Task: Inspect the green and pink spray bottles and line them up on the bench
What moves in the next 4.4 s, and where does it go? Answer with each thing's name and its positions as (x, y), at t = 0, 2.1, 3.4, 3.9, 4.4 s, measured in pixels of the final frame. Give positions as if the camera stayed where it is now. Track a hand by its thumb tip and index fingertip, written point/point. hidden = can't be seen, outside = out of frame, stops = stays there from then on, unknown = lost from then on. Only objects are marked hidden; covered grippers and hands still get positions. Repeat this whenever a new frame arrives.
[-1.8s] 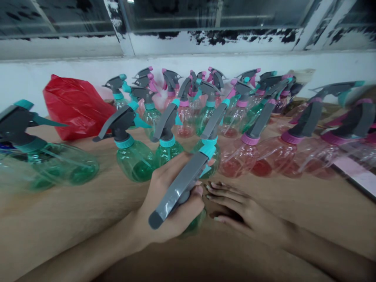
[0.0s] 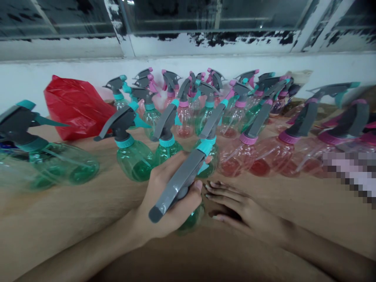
green spray bottle with grey and teal trigger: (184, 197) (79, 192) hidden (97, 162) (95, 155)
green spray bottle with grey and teal trigger: (130, 151) (130, 151) (126, 171) (122, 177) (121, 184)
left hand: (197, 180)/(210, 167) (73, 168)/(87, 163) unknown
right hand: (218, 220)/(205, 197) (126, 175)/(141, 147) (118, 179)/(136, 162) (114, 187)/(134, 171) (110, 198)/(133, 178)

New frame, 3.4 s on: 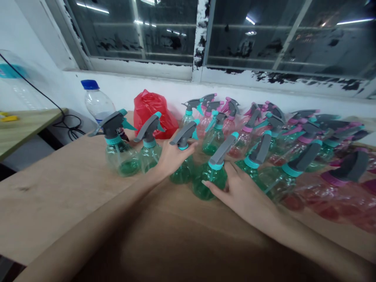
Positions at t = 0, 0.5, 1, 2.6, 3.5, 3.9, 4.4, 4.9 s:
green spray bottle with grey and teal trigger: (211, 174) (211, 178) (213, 185) (312, 245) (302, 222) stops
right hand: (208, 179)/(215, 168) (208, 185)/(216, 176) (210, 194)/(216, 182) (293, 259)/(278, 222) (290, 256)/(270, 222) (289, 249)/(270, 222) (288, 243)/(273, 221) (290, 241)/(273, 223)

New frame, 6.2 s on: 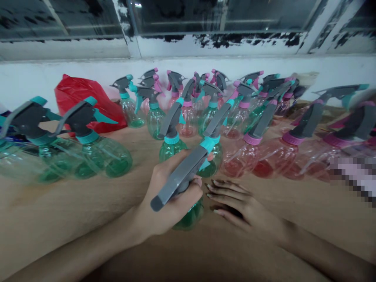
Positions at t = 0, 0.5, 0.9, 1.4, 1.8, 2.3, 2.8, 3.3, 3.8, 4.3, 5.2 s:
left hand: (194, 184)/(210, 168) (196, 180)/(207, 175) (196, 180)/(205, 177) (197, 181)/(212, 167) (191, 177)/(199, 175) (192, 182)/(206, 175) (192, 184)/(209, 172) (191, 182)/(209, 171) (194, 183)/(210, 174) (191, 176)/(199, 174) (190, 181)/(201, 174)

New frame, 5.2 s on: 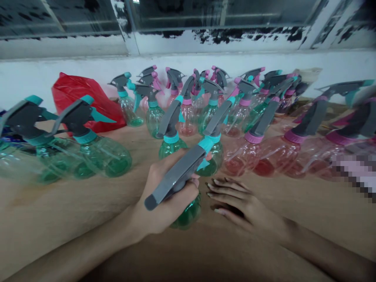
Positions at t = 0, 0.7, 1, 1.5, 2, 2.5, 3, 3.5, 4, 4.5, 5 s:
green spray bottle with grey and teal trigger: (182, 194) (182, 194) (182, 193) (183, 193) (183, 196) (184, 199) (138, 198) (128, 170) (135, 154) (135, 150) (135, 148)
green spray bottle with grey and teal trigger: (172, 144) (172, 144) (172, 144) (172, 144) (172, 144) (172, 144) (172, 144) (165, 155) (166, 154) (160, 163) (160, 185)
left hand: (190, 181)/(201, 174) (192, 177)/(195, 176) (192, 176)/(194, 177) (193, 173)/(202, 164) unknown
right hand: (220, 213)/(208, 199) (220, 212)/(208, 199) (220, 213)/(208, 199) (220, 213)/(207, 200) (220, 213)/(207, 199) (217, 209)/(206, 196) (184, 169)/(183, 148) (161, 158)/(179, 135) (162, 157)/(181, 141) (159, 167)/(174, 145) (158, 191)/(179, 165)

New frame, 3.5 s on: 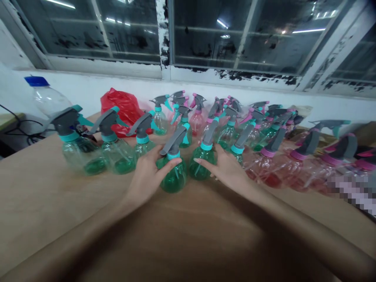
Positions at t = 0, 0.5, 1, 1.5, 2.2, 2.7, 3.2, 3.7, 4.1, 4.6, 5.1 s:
green spray bottle with grey and teal trigger: (173, 165) (176, 154) (175, 151) stops
green spray bottle with grey and teal trigger: (204, 156) (204, 156) (202, 162) (207, 175) (237, 218) (233, 200) (229, 184) stops
left hand: (181, 159)/(175, 149) (181, 146)/(178, 139) (180, 145)/(176, 144) (173, 171)/(170, 147) (251, 204)/(262, 183) unknown
right hand: (198, 159)/(208, 144) (198, 158)/(208, 149) (197, 165)/(205, 151) (202, 182)/(210, 166) (218, 265)/(223, 207) (246, 231)/(236, 195) (239, 211)/(230, 194) stops

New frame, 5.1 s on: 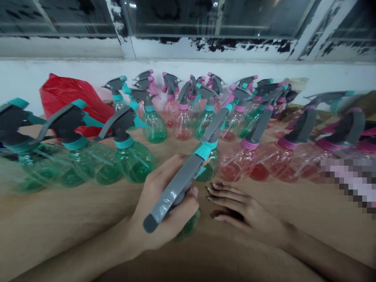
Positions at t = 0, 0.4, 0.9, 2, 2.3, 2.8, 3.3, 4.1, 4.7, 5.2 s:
left hand: (192, 189)/(196, 185) (193, 190)/(201, 182) (192, 188)/(206, 174) (192, 188)/(203, 179) (194, 186)/(204, 177) (195, 186)/(204, 180) (196, 187)/(209, 178) (196, 187)/(202, 183) (196, 185)/(201, 175) (196, 185)/(199, 177)

